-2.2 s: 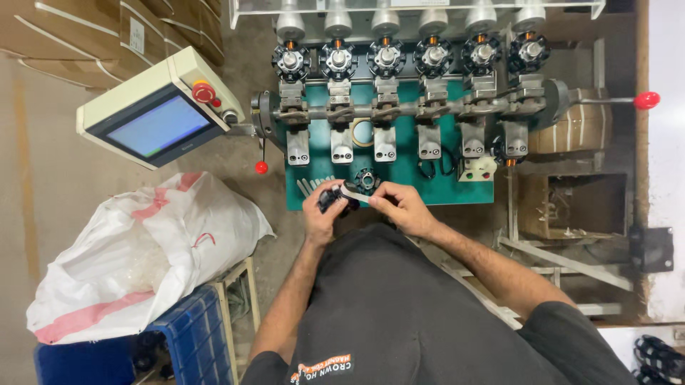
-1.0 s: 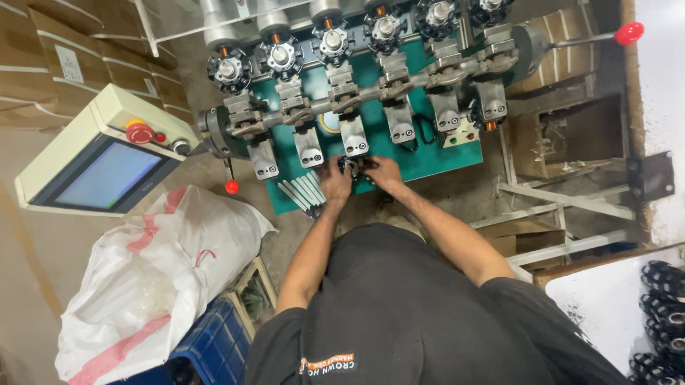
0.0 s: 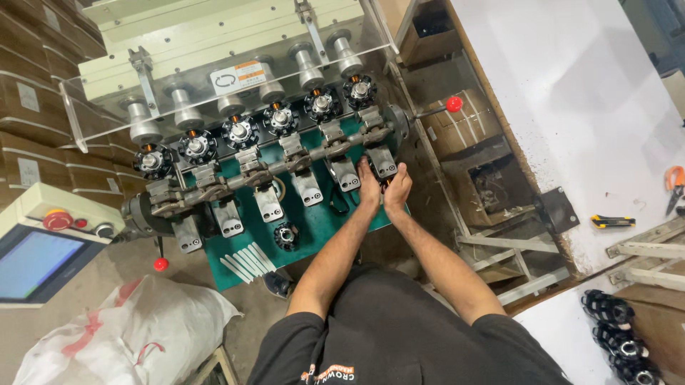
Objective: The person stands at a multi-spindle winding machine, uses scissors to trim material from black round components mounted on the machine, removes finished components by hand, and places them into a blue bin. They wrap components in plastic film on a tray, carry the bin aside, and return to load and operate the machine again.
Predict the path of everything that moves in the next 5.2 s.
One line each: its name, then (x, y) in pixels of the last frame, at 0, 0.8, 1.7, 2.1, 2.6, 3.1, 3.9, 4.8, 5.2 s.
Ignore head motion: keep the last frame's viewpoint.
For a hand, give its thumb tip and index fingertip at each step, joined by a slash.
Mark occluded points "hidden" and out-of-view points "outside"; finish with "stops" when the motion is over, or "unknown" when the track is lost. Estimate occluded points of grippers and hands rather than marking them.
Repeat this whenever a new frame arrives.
black stator with copper coil: (383, 182) (341, 236) (274, 263) (259, 258) (260, 272) (247, 255) (237, 251) (219, 289) (239, 267)
white tape strip: hidden hidden hidden hidden hidden hidden hidden (252, 270) (254, 250)
left hand: (361, 148)/(366, 144) (348, 242)/(344, 222) (263, 242)/(284, 244) (249, 243)/(263, 238) (261, 266)/(270, 256) (251, 248)/(251, 235) (247, 246)/(244, 237) (243, 284)/(222, 271) (245, 266)/(251, 249)
right hand: (407, 155)/(388, 167) (342, 218)/(335, 225) (277, 243)/(272, 238) (267, 241)/(262, 236) (267, 224)/(264, 228) (288, 252)/(288, 254) (280, 272)/(281, 272) (262, 271)/(273, 273) (265, 243)/(269, 242)

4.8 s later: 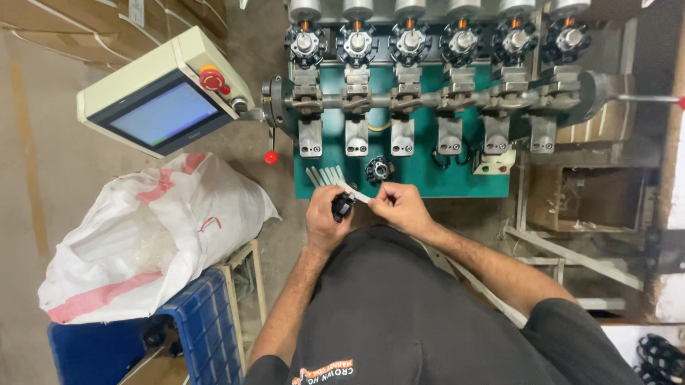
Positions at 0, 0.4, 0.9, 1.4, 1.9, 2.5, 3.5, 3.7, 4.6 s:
black stator with copper coil: (341, 206) (377, 194) (394, 209) (383, 169) (406, 205) (466, 241) outside outside hidden
white tape strip: (359, 196) (383, 181) (393, 208) hidden hidden hidden hidden hidden hidden
left hand: (349, 207)/(340, 188) (374, 194)/(382, 179) (390, 220)/(399, 177) (389, 161)/(381, 143) (369, 204)/(357, 177) (351, 197)/(341, 186) (385, 184)/(379, 184) (386, 188)/(380, 188) (326, 295)/(328, 297)
right hand: (369, 201)/(378, 206) (397, 178)/(399, 178) (405, 222)/(406, 207) (389, 168)/(391, 165) (407, 189)/(399, 192) (475, 231)/(463, 228) (580, 384)/outside outside (357, 211)/(361, 209)

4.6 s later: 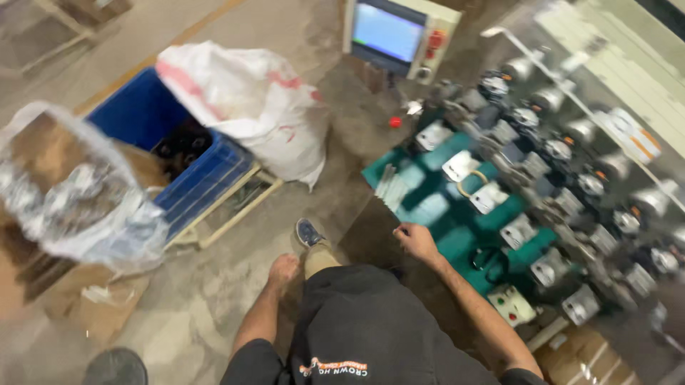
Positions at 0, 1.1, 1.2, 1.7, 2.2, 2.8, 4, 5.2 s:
plastic-wrapped stator: hidden (107, 188) (107, 190) (90, 153) (160, 157) hidden hidden hidden
plastic-wrapped stator: hidden (48, 201) (48, 201) (48, 201) (48, 201) (68, 207) (154, 157) hidden
plastic-wrapped stator: hidden outside outside outside outside outside outside (101, 136)
bunch of clear plastic bags: hidden hidden hidden hidden hidden (175, 143) (190, 163) (154, 156)
left hand: (308, 255)/(306, 260) (113, 191)/(105, 193) (113, 193)/(107, 196) (67, 161)/(68, 165) (137, 158)/(139, 163) (88, 217)/(85, 219) (100, 159)/(104, 160) (79, 138)/(79, 135)
right hand: (394, 231)/(396, 235) (254, 156)/(260, 161) (236, 143)/(243, 147) (142, 143)/(126, 139) (174, 143)/(177, 148) (160, 128)/(165, 128) (177, 147)/(178, 151) (124, 142)/(122, 145)

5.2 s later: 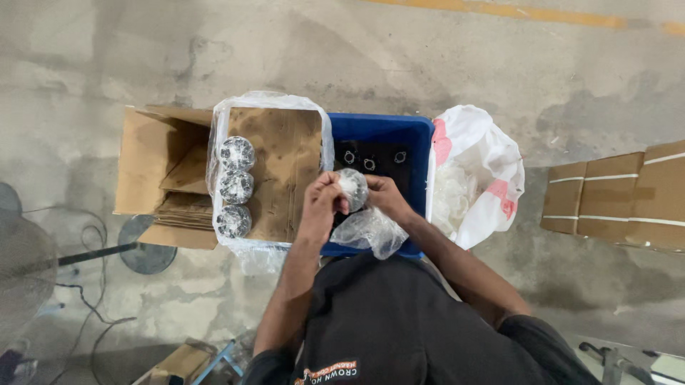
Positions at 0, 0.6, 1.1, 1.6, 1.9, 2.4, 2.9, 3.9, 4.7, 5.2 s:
plastic-wrapped stator: (237, 153) (235, 152) (242, 152) (334, 181) (354, 208) (342, 210) hidden hidden hidden hidden
plastic-wrapped stator: (236, 186) (236, 186) (236, 186) (236, 186) (236, 186) (236, 186) (235, 181) (282, 201) (362, 218) hidden
bunch of clear plastic bags: (370, 231) (393, 238) (366, 226) (362, 237) (385, 245) (386, 239) (395, 212) (391, 222) (395, 235) (539, 116)
left hand: (336, 186)/(340, 187) (259, 171)/(257, 173) (234, 151)/(238, 156) (322, 198)/(323, 201) (356, 222)/(356, 225) (359, 222)/(358, 225) (235, 184)/(233, 185) (254, 185)/(260, 189) (301, 227)/(301, 229) (234, 226)/(229, 228)
right hand: (357, 191)/(351, 188) (382, 217)/(386, 218) (365, 201)/(355, 195) (348, 199)/(337, 199) (373, 201)/(360, 206) (370, 204)/(362, 209) (383, 190)/(386, 191) (363, 190)/(366, 189) (383, 199)/(382, 206) (569, 137)/(567, 138)

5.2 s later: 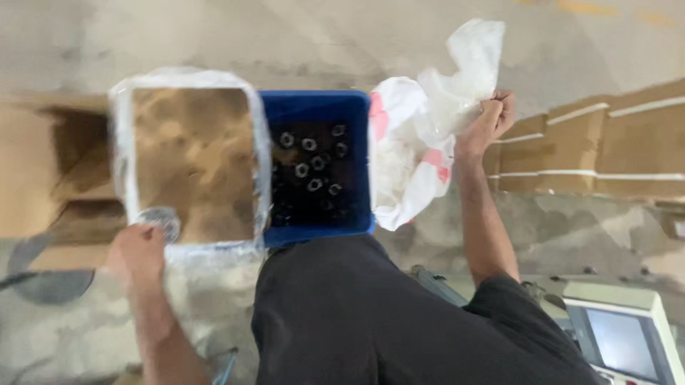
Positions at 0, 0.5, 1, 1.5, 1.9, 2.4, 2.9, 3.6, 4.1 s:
plastic-wrapped stator: (158, 225) (159, 217) (292, 193) hidden hidden hidden hidden hidden hidden
small clear plastic bag: hidden hidden hidden (315, 212) (313, 207) (315, 198) (359, 179) hidden hidden
bunch of clear plastic bags: (462, 83) (395, 164) hidden hidden hidden hidden hidden hidden hidden
stained cardboard sheet: (195, 163) (195, 163) (195, 163) (195, 163) (193, 162) outside hidden hidden hidden
left hand: (157, 228)/(152, 232) (133, 234)/(134, 229) (281, 195)/(279, 196) (261, 222)/(256, 219) (205, 230)/(203, 183) outside (54, 181)/(10, 188) (316, 204)/(311, 190) (328, 169)/(316, 143)
right hand: (488, 103)/(487, 104) (414, 155)/(408, 157) (296, 196)/(294, 200) (317, 196)/(319, 200) (322, 205)/(325, 210) (328, 192)/(332, 198) (395, 176)/(395, 173) (369, 204)/(366, 191) (369, 209)/(368, 211)

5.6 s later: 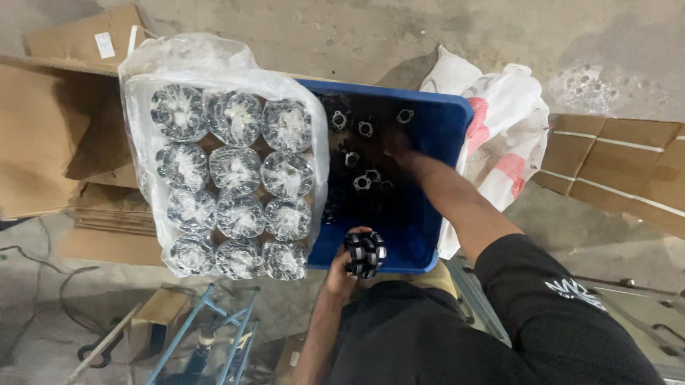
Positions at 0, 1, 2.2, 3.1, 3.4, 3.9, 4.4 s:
stack of bare black stators: (364, 252) (352, 254) (374, 224) outside outside outside outside
bare black stator: hidden hidden (411, 306) outside outside outside outside
left hand: (357, 250)/(366, 229) (349, 251)/(359, 228) (392, 244)/(405, 241) outside outside outside outside
right hand: (378, 142)/(383, 142) (386, 119)/(391, 116) (421, 299)/(411, 298) outside outside outside outside

